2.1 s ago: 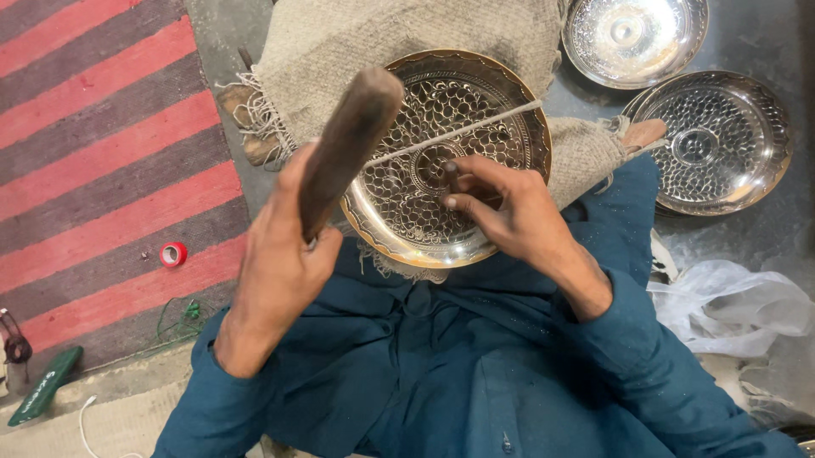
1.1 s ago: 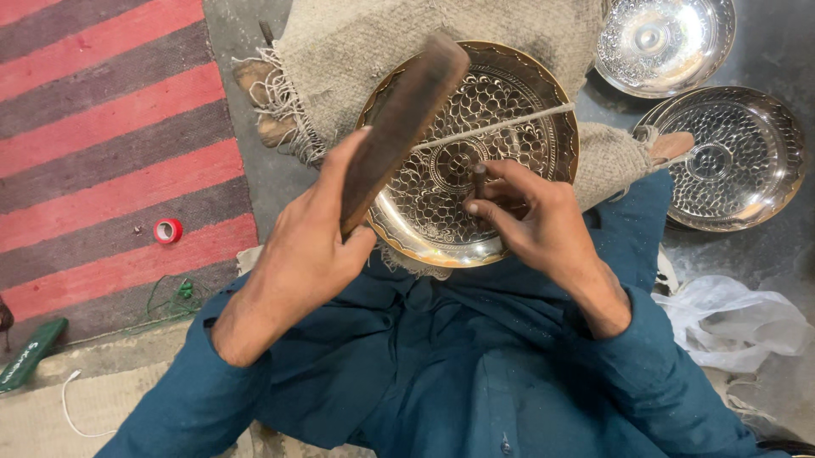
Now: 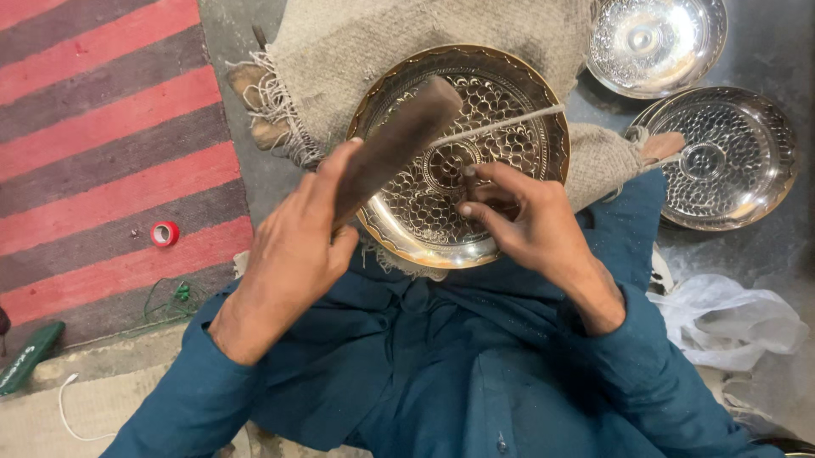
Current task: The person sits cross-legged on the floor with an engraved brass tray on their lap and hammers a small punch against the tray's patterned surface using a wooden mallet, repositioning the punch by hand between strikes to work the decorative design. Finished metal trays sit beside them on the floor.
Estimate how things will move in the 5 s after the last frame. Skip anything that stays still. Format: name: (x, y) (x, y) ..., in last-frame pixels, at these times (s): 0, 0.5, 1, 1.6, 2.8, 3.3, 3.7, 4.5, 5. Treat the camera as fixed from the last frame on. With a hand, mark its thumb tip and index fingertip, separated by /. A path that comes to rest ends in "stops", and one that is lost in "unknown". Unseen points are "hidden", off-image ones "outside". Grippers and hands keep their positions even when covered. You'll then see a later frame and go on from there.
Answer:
dark wooden mallet stick: (365, 172) (366, 190) (372, 190) (402, 146) (353, 177) (348, 194) (363, 177) (364, 198) (378, 160)
left hand: (334, 221)/(363, 148) (339, 211)/(363, 143) (337, 213)/(361, 138) (350, 217)/(351, 124) (338, 224)/(357, 139) (346, 227)/(370, 140) stops

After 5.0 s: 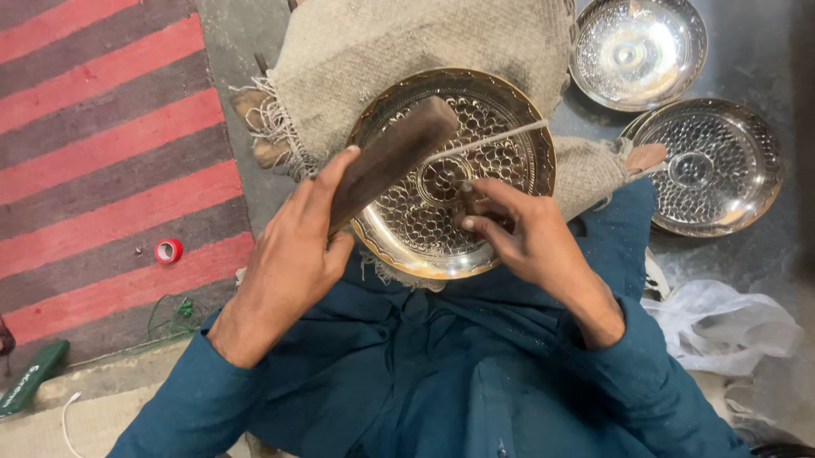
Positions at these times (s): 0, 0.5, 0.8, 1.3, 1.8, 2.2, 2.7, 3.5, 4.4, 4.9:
dark wooden mallet stick: (365, 178) (383, 175) (373, 152) (361, 313) (424, 417) (424, 417) (424, 417) (405, 373) (335, 358) (351, 232)
small metal punch: (467, 201) (467, 199) (466, 199) (616, 153) (604, 168) hidden hidden (651, 148) (452, 204) (456, 202)
left hand: (334, 233)/(361, 160) (351, 235)/(351, 145) (344, 224)/(353, 138) (346, 355)/(357, 289) (386, 378)/(386, 349) (423, 275)/(410, 279) (395, 259)/(385, 250) (401, 413)/(384, 380) (363, 402)/(356, 352) (356, 279)/(344, 218)
right hand: (468, 222)/(466, 186) (469, 217)/(467, 179) (466, 221)/(466, 186) (601, 163)/(611, 136) (591, 176)/(590, 158) (532, 184)/(544, 156) (565, 145)/(553, 124) (635, 164)/(639, 151) (451, 222)/(448, 197) (457, 219)/(453, 190)

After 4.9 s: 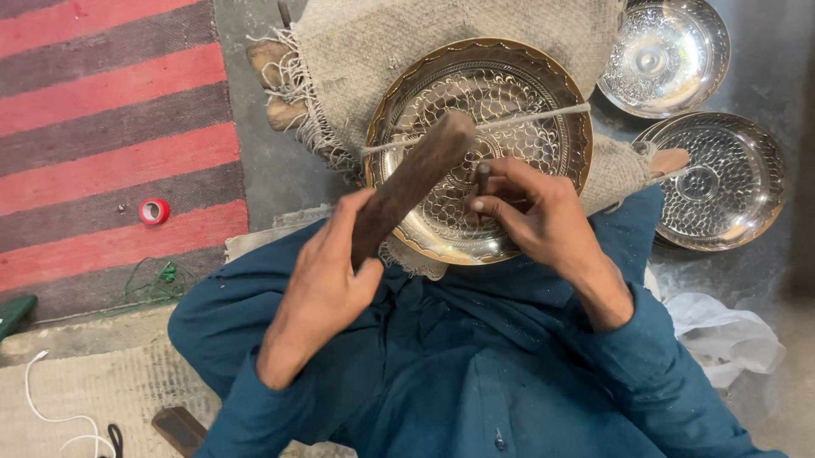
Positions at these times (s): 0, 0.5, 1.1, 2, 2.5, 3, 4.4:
dark wooden mallet stick: (395, 200) (419, 132) (420, 169) (433, 151) (428, 163) (412, 181) (408, 175)
left hand: (371, 257)/(366, 189) (373, 219)/(379, 128) (355, 215)/(385, 140) (357, 210)/(392, 136) (356, 211)/(386, 135) (345, 211)/(385, 140) (376, 250)/(373, 167)

